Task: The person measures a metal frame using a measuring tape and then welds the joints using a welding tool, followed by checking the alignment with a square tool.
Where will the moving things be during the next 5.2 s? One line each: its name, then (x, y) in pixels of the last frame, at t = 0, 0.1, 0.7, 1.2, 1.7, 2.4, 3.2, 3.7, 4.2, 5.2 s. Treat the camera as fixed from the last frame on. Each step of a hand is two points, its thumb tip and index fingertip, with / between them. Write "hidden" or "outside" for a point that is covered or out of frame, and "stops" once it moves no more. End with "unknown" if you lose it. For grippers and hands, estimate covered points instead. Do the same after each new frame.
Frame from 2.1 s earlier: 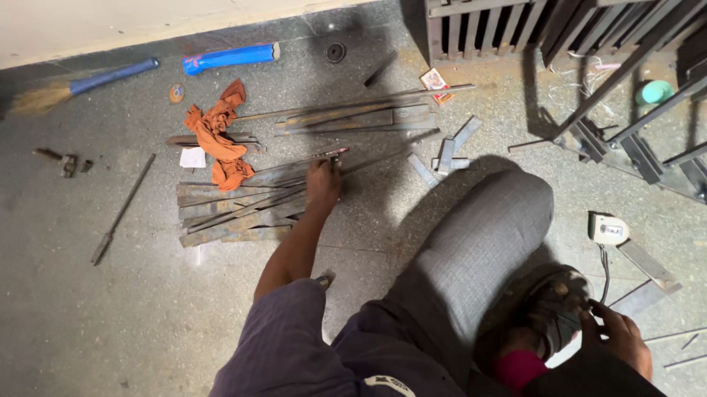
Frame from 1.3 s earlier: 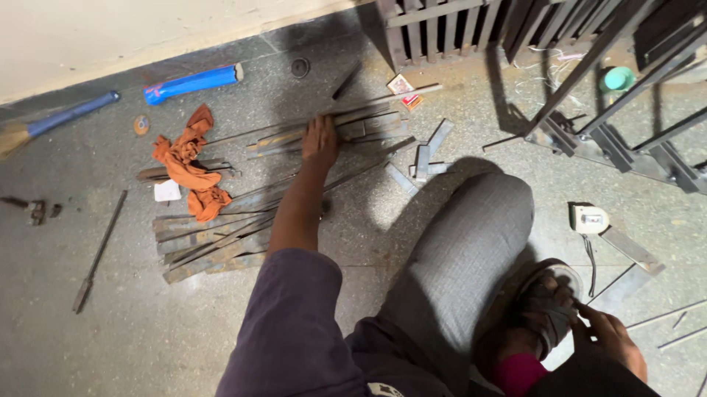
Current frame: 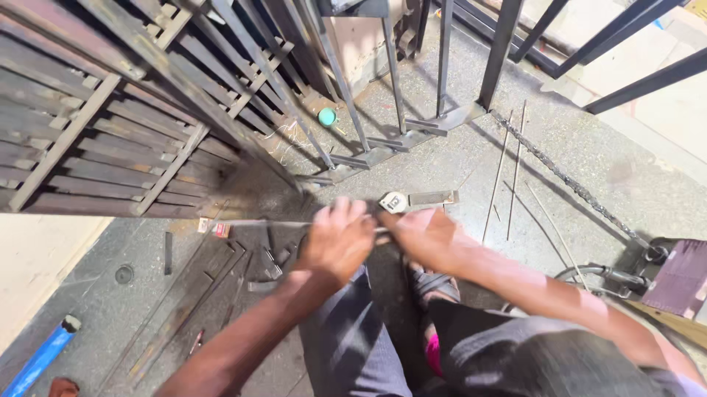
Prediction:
long flat steel bar: (315, 225) (402, 207) (493, 141) (479, 144) (474, 141) (476, 141) (475, 139) (477, 137) (453, 130) (376, 235)
left hand: (365, 238)/(367, 219) (381, 216)/(384, 195) (343, 105)/(293, 78) (375, 52)/(353, 75) (392, 61)/(353, 64) (383, 78)/(342, 65) (376, 66)/(332, 59) (387, 62)/(369, 50) (395, 61)/(348, 42) (369, 114)/(313, 89)
right hand: (398, 243)/(386, 221) (459, 230)/(437, 204) (563, 178)/(568, 168) (544, 175)/(551, 174) (527, 172)/(545, 175) (528, 173)/(549, 180) (530, 170)/(546, 177) (530, 175)/(544, 187) (495, 172)/(511, 181) (434, 268)/(443, 264)

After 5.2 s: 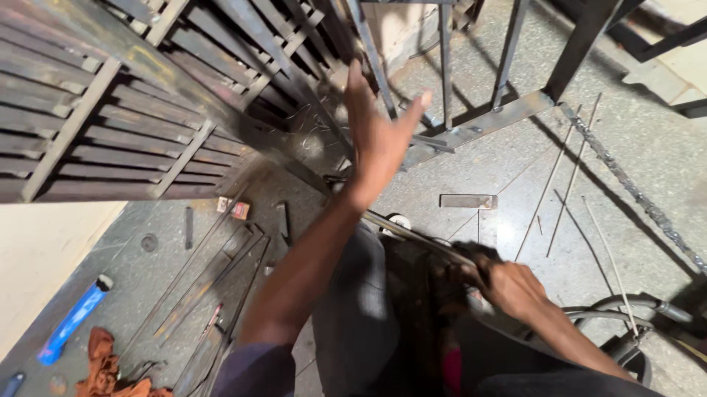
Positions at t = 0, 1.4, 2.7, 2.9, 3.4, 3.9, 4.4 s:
long flat steel bar: (411, 236) (399, 159) stops
short steel channel piece: hidden (432, 96) (498, 111) (502, 113) (500, 118) (499, 116) (491, 120)
left hand: (426, 97)/(362, 62) (394, 201)/(391, 197) (477, 88)/(472, 89) (490, 93)/(476, 96) (488, 106)/(469, 112) (482, 104)/(467, 115) (474, 109)/(459, 121)
right hand: (470, 273)/(480, 268) (432, 94)/(439, 91) (523, 121)/(525, 109) (531, 123)/(533, 106) (537, 126)/(536, 111) (537, 129)/(540, 112) (525, 238)/(534, 233)

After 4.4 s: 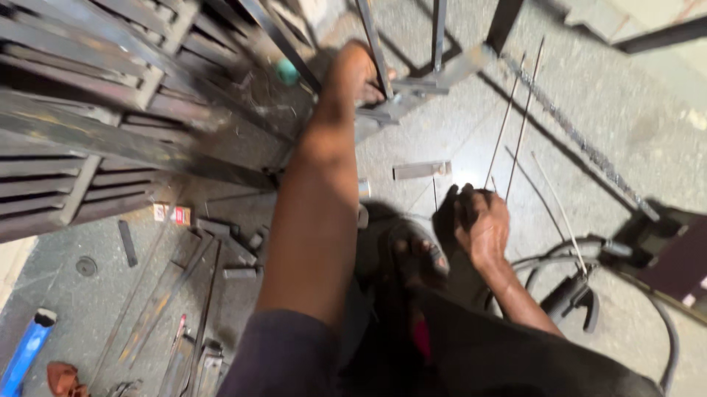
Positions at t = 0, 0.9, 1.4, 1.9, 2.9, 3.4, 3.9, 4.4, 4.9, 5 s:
white and green tape measure: (362, 217) (412, 205) (516, 315) (461, 263) (406, 210) (410, 209) (421, 211) (520, 168) (533, 122) (534, 119)
left hand: (398, 78)/(387, 93) (396, 77)/(389, 81) (398, 79)/(389, 76) (392, 78)/(386, 78) (396, 80)/(391, 82) stops
right hand: (464, 205)/(472, 198) (419, 209)/(404, 190) (482, 246)/(449, 223) (509, 345)/(467, 335) (403, 197)/(407, 189) (406, 192)/(409, 188) (416, 195)/(415, 190) (507, 163)/(508, 162) (516, 125)/(521, 125) (517, 119)/(527, 123)

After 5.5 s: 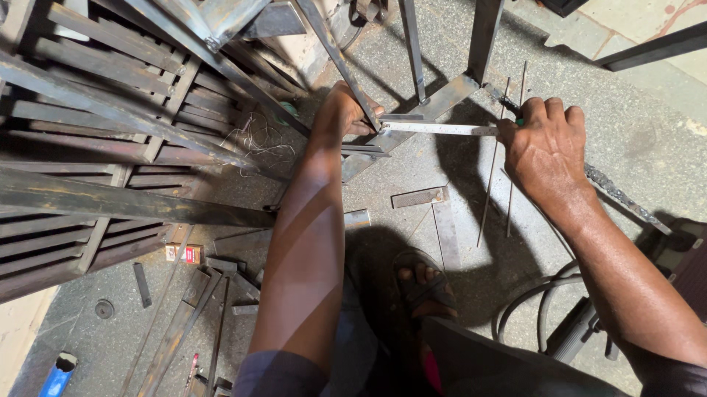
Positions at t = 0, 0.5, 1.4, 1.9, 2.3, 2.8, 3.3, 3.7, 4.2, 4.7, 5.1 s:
white and green tape measure: (521, 128) (521, 129) (515, 128) (511, 125) (508, 126) (502, 123) (498, 120) (487, 195) (497, 236) stops
black welding electrode holder: (574, 331) (574, 331) (574, 331) (574, 331) (574, 331) (574, 331) (574, 331) (574, 331) (574, 331) (586, 319) (575, 326)
left hand: (383, 108)/(381, 108) (384, 105)/(381, 106) (382, 107)/(378, 106) (385, 101)/(381, 103) (385, 106)/(382, 107) (384, 106)/(380, 108) (385, 104)/(382, 106) (386, 101)/(382, 103) (387, 98)/(382, 98) (385, 98)/(379, 97) (385, 95)/(378, 90)
right hand: (503, 133)/(510, 130) (503, 131)/(517, 130) (501, 127)/(520, 129) (504, 131)/(510, 129) (504, 131)/(512, 129) (503, 129)/(515, 128) (504, 127)/(510, 125) (497, 188)/(487, 177) (580, 274)/(633, 283) (579, 300)/(599, 299) (614, 312)/(646, 336)

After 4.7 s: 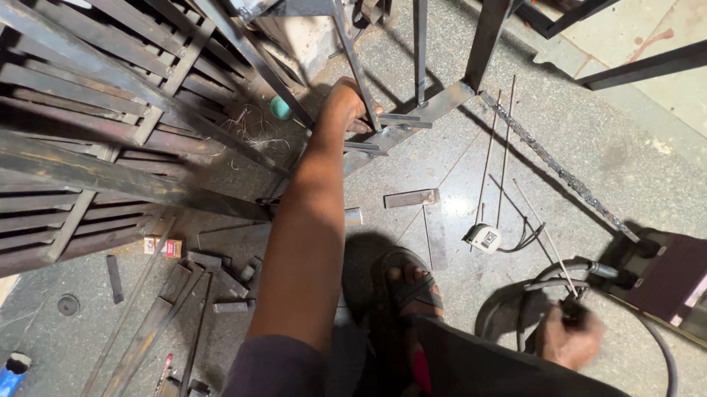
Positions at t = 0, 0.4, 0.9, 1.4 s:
white and green tape measure: (484, 237) (484, 237) (484, 237) (526, 153)
black welding electrode holder: (569, 318) (556, 328) (574, 341) (703, 369)
right hand: (552, 311)/(570, 311) (583, 323)/(611, 347) (594, 326)/(573, 313) (619, 339)/(682, 331)

